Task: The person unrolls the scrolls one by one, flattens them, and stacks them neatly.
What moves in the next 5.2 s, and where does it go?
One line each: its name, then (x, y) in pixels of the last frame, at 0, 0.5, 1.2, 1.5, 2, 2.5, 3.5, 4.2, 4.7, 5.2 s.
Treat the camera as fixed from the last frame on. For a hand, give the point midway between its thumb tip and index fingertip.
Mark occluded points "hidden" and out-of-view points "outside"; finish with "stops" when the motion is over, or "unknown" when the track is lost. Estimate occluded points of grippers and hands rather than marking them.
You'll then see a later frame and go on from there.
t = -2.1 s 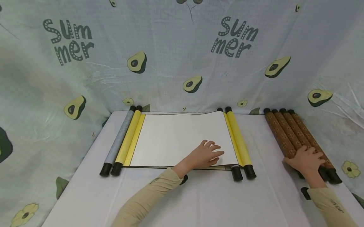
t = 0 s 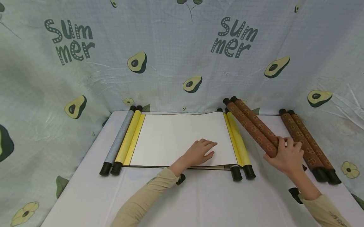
reddish-brown patterned scroll: (260, 132) (244, 133) (223, 138) (218, 139) (216, 138) (213, 142) (211, 138) (209, 138) (206, 141) (207, 141)
left hand: (213, 147) (209, 142) (203, 135) (203, 135) (202, 134) (202, 133) (203, 125) (201, 127) (198, 128) (198, 128)
right hand: (271, 147) (257, 148) (239, 151) (234, 153) (230, 154) (226, 156) (217, 131) (212, 127) stops

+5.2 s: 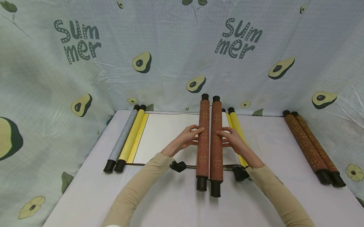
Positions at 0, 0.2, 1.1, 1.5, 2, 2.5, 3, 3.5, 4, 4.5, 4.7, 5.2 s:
left hand: (201, 128) (200, 127) (199, 128) (199, 127) (198, 128) (197, 129) (195, 131) (193, 130) (193, 130) (193, 131) (192, 130) (190, 130)
right hand: (216, 130) (218, 130) (219, 126) (214, 129) (216, 131) (218, 132) (220, 132) (221, 133) (222, 132) (222, 134) (222, 132) (225, 132)

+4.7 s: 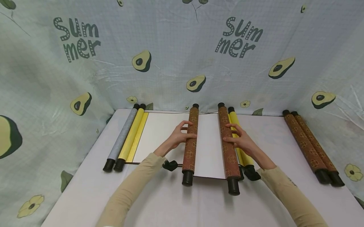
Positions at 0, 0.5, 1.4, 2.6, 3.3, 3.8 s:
right hand: (222, 132) (225, 131) (226, 134) (226, 135) (227, 132) (232, 130)

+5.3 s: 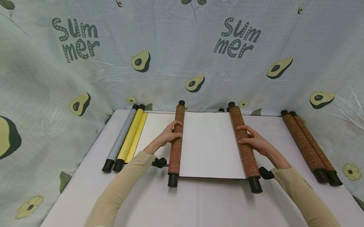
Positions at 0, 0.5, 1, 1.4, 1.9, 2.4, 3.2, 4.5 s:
left hand: (180, 130) (178, 129) (177, 130) (176, 131) (174, 131) (173, 133) (174, 132) (171, 134)
right hand: (235, 134) (236, 134) (236, 135) (235, 136) (238, 135) (239, 136) (241, 133) (244, 141)

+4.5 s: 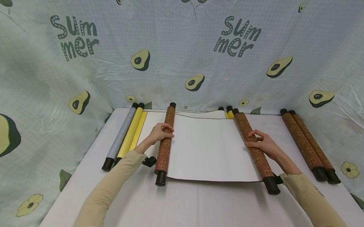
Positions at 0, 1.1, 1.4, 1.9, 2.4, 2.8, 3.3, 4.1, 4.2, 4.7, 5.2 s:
reddish-brown patterned scroll: (210, 147) (209, 144) (209, 143) (209, 143) (206, 144) (206, 145) (207, 144) (205, 144) stops
left hand: (171, 133) (166, 128) (164, 130) (164, 130) (159, 130) (156, 130) (158, 133) (152, 130) (152, 130) stops
right hand: (244, 140) (250, 133) (252, 133) (249, 135) (251, 134) (252, 133) (250, 137) stops

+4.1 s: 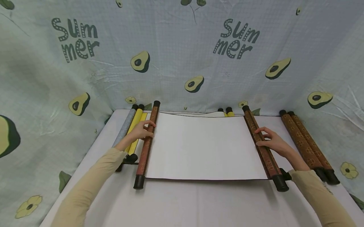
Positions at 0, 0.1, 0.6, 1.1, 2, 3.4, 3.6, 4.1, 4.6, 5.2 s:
reddish-brown patterned scroll: (205, 145) (205, 145) (203, 146) (203, 145) (202, 145) (201, 143) (201, 143) (201, 142) (199, 141) (197, 138)
left hand: (152, 131) (152, 131) (150, 132) (149, 132) (145, 132) (140, 132) (140, 132) (141, 132) (140, 132) (139, 129)

